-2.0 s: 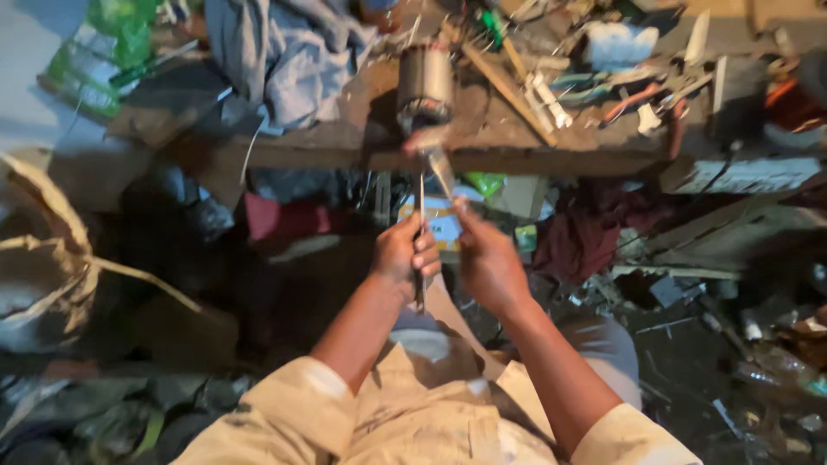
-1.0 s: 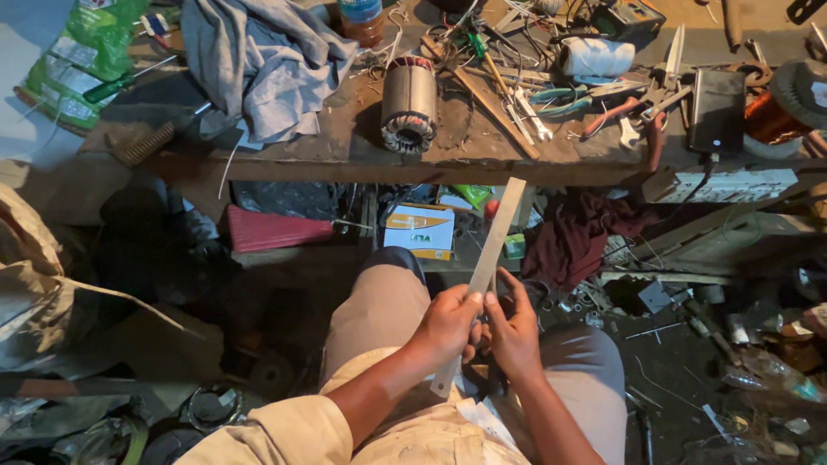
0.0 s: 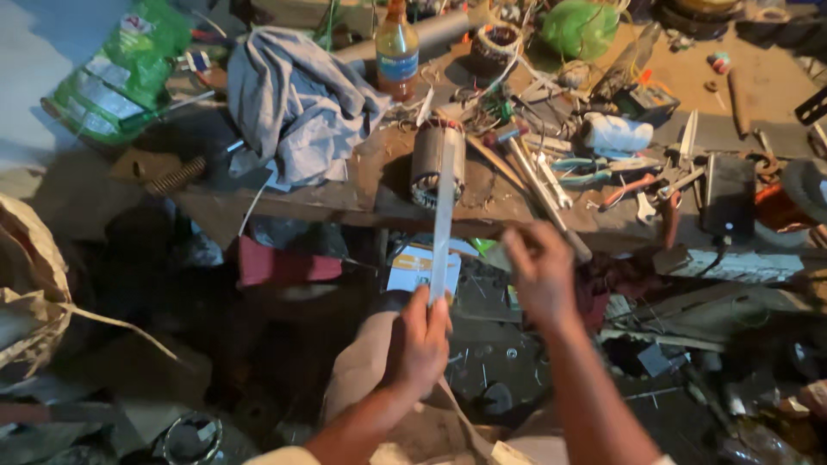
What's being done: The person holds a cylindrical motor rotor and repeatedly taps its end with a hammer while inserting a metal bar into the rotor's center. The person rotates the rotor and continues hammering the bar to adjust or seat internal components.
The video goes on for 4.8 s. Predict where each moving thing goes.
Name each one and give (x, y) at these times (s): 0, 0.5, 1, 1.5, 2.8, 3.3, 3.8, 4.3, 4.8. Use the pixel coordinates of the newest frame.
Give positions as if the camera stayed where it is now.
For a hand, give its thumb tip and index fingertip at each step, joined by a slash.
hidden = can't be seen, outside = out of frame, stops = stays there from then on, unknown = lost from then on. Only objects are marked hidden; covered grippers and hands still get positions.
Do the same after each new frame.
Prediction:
flat metal bar: (442, 239) (431, 112) stops
cylindrical motor rotor: (437, 163) (437, 163) (437, 163) (437, 163) (437, 163) (445, 160) (456, 159) (455, 164) (440, 168)
grey-blue cloth: (301, 106) (301, 106) (325, 106) (337, 69) (334, 63) (308, 96) stops
left hand: (439, 300)/(447, 297) (426, 166)/(414, 159) (323, 134)/(310, 97) (332, 101)/(312, 51) (343, 40)/outside (463, 152)/(426, 126) (489, 161)/(433, 114) (479, 157)/(422, 118) (464, 158)/(433, 153)
right hand: (508, 237)/(506, 235) (491, 346)/(456, 317) (504, 347)/(498, 320) (454, 167)/(436, 149) (480, 312)/(492, 311) (494, 358)/(503, 351) (497, 358)/(506, 356) stops

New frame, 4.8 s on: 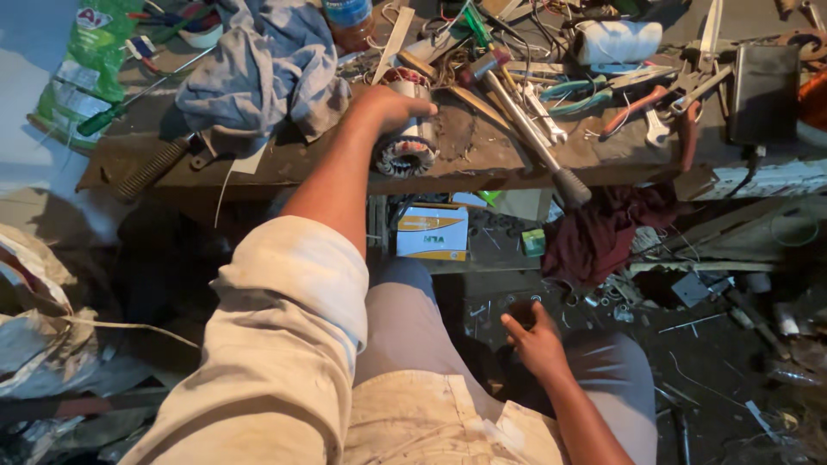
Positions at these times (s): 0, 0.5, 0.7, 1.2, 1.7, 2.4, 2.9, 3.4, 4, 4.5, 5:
flat metal bar: (385, 67) (385, 67) (385, 67) (385, 67) (383, 65) (296, 88) (349, 223) (362, 304) (381, 267) (370, 276) (378, 293)
red-tipped hammer: (532, 134) (532, 134) (532, 134) (532, 134) (532, 134) (534, 129) (537, 180) (520, 229) (503, 234) (449, 221) (471, 246)
cylindrical motor rotor: (407, 127) (412, 116) (412, 118) (397, 108) stops
left hand: (433, 110)/(401, 110) (434, 87)/(373, 62) (413, 87)/(378, 105) (367, 91)/(342, 96) (361, 128)/(349, 117) (320, 170)/(321, 152) (378, 254)/(386, 271) (396, 294)/(404, 313) (416, 247)/(424, 274) (403, 255)/(414, 273) (413, 274)/(421, 295)
right hand: (503, 317)/(514, 313) (504, 313)/(514, 308) (500, 317)/(513, 311) (504, 317)/(513, 312) (509, 315)/(519, 312) (550, 168)/(558, 146) (531, 169)/(528, 172) (513, 226)/(521, 195) (510, 237)/(509, 178) (442, 236)/(428, 191) (463, 238)/(454, 196)

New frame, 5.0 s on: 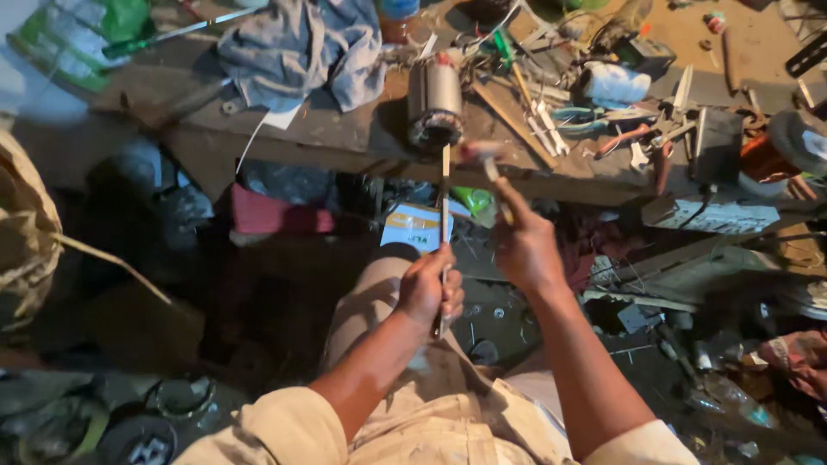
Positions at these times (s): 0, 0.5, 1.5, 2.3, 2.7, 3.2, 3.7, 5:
flat metal bar: (443, 232) (444, 218) (451, 231) (448, 216) (449, 225) (442, 227) (436, 216) (421, 256)
red-tipped hammer: (507, 217) (523, 221) (520, 208) (516, 175) (482, 207) (515, 233) (518, 206) (526, 253)
left hand: (444, 241)/(449, 260) (448, 221)/(453, 240) (450, 240)/(455, 262) (443, 210)/(450, 231) (449, 208)/(456, 230) (445, 229)/(450, 250) (439, 215)/(445, 236) (433, 280)/(437, 286)
right hand: (496, 212)/(495, 175) (516, 221)/(521, 185) (518, 218)/(513, 171) (504, 192)/(496, 148) (484, 212)/(478, 173) (515, 234)/(517, 196) (518, 219)/(524, 174) (523, 256)/(525, 219)

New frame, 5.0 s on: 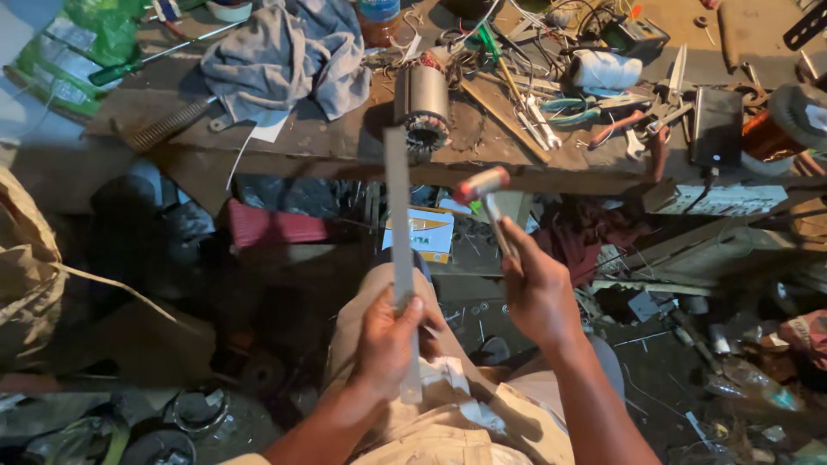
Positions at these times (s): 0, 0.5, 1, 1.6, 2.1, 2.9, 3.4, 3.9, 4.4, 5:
flat metal bar: (403, 265) (377, 222) (407, 202) (408, 201) (551, 243) (557, 244) (541, 220) (491, 188) (437, 250) (428, 217)
red-tipped hammer: (510, 256) (464, 287) (475, 316) (510, 315) (563, 325) (561, 325) (552, 303) (512, 275) (526, 295) (523, 299)
left hand: (416, 289)/(422, 294) (402, 242)/(418, 256) (433, 250)/(403, 245) (435, 241)/(459, 244) (435, 90)/(412, 88) (455, 92)/(419, 87) (433, 78)/(394, 81) (459, 214)/(470, 227) (433, 260)/(441, 273) (426, 217)/(434, 233)
right hand: (506, 259)/(506, 221) (470, 305)/(464, 260) (466, 326)/(448, 285) (476, 313)/(488, 290) (536, 318)/(542, 295) (536, 307)/(544, 289) (530, 287)/(533, 275) (497, 254)/(490, 242) (519, 273)/(516, 248) (516, 274)/(518, 244)

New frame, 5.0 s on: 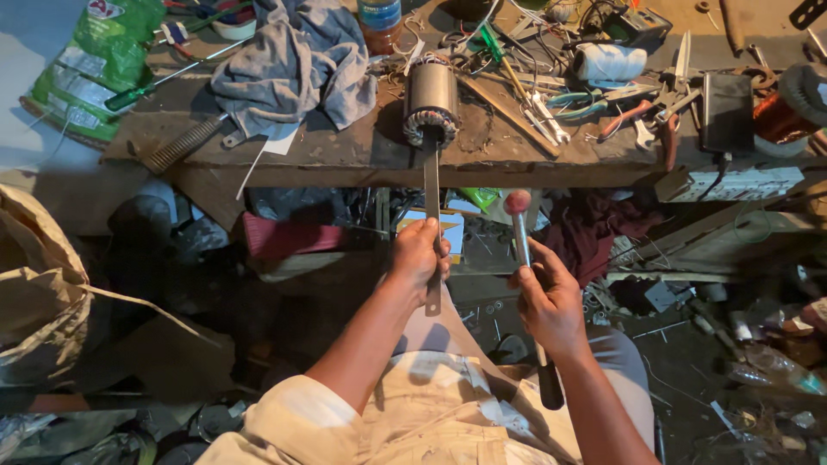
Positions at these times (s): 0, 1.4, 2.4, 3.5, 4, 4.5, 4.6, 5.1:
flat metal bar: (432, 217) (424, 238) (419, 220) (433, 218) (436, 200) (439, 230) (440, 229) (442, 220)
red-tipped hammer: (531, 294) (459, 217) (469, 207) (508, 209) (487, 174) (514, 206) (517, 208) (526, 218)
right hand: (523, 270)/(523, 240) (461, 217)/(453, 188) (464, 209)/(460, 171) (506, 209)/(505, 168) (468, 197)/(458, 156) (505, 203)/(505, 161) (511, 206)/(511, 165) (517, 209)/(518, 172)

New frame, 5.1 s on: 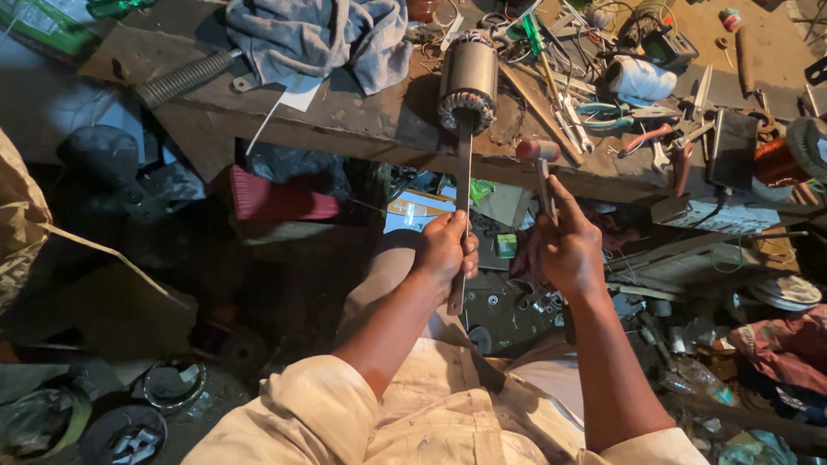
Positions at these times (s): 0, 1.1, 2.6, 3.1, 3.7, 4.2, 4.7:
flat metal bar: (461, 213) (465, 205) (471, 212) (469, 231) (470, 215) (472, 209) (467, 225)
red-tipped hammer: (552, 226) (555, 221) (528, 196) (561, 241) (555, 233) (536, 193) (560, 219)
left hand: (460, 210)/(467, 229) (461, 193)/(466, 208) (462, 208)/(464, 224) (465, 234)/(470, 251) (467, 205)/(471, 220) (461, 205)/(466, 220) (463, 224)/(470, 238)
right hand: (544, 215)/(553, 178) (544, 212)/(555, 173) (508, 203)/(503, 160) (549, 238)/(557, 197) (553, 229)/(561, 190) (518, 198)/(515, 150) (554, 219)/(559, 175)

